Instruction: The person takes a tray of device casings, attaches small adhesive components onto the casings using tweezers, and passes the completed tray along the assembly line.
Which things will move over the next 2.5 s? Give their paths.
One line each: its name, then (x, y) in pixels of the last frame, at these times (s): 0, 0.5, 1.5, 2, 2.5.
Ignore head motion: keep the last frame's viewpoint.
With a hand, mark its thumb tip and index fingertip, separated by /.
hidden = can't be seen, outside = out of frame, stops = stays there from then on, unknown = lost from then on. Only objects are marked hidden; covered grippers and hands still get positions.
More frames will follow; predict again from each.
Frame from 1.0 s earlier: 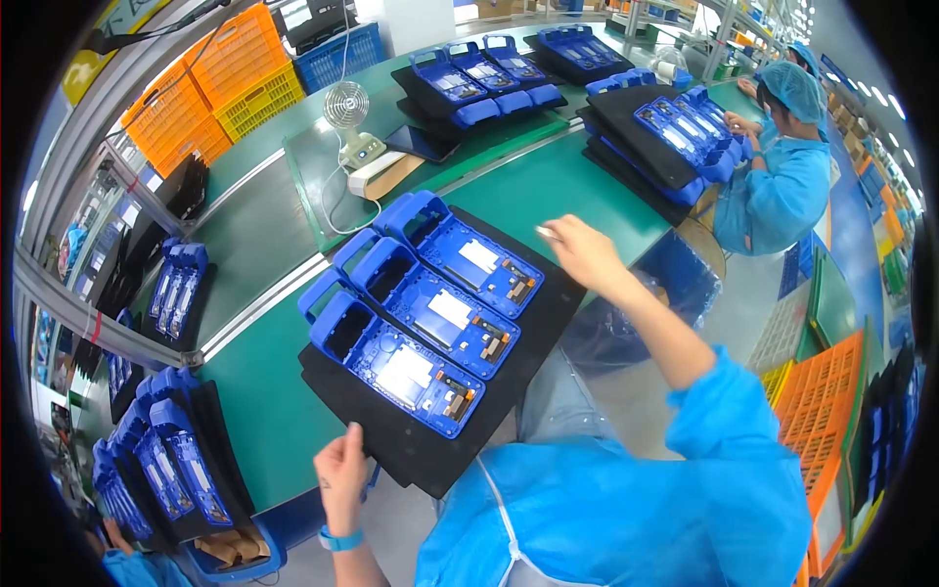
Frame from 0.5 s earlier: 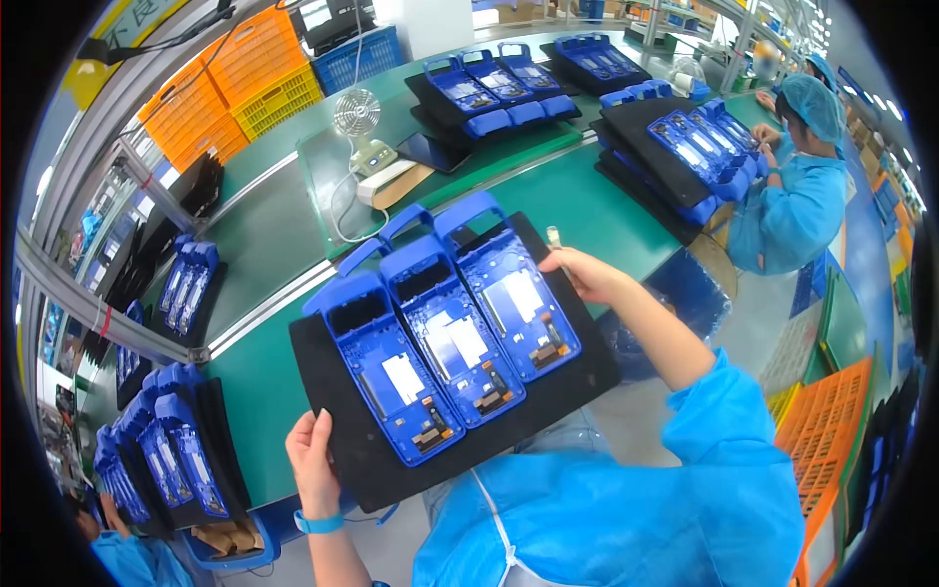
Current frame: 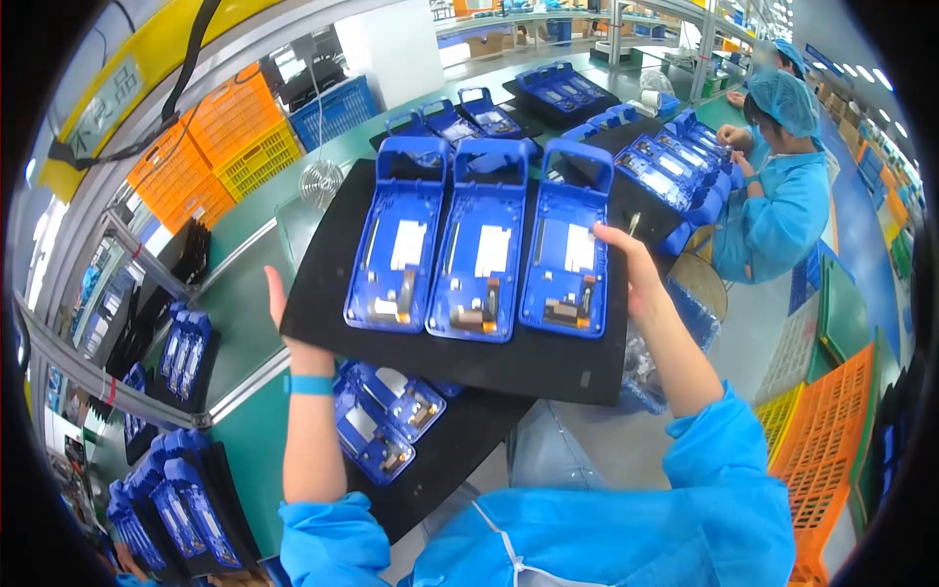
black foam tray with three blue casings: (472, 276) (507, 182) (448, 155) (449, 122) (443, 144)
metal tweezers: (632, 227) (597, 237) (501, 181) (473, 166) (500, 278)
left hand: (282, 267)/(328, 249) (390, 203)/(418, 183) (365, 152)/(402, 145) (368, 183)/(395, 193) (146, 454)/(162, 454)
right hand: (598, 229)/(580, 232) (625, 207)/(581, 206) (512, 158)/(483, 170) (458, 138)/(458, 149) (489, 287)/(498, 296)

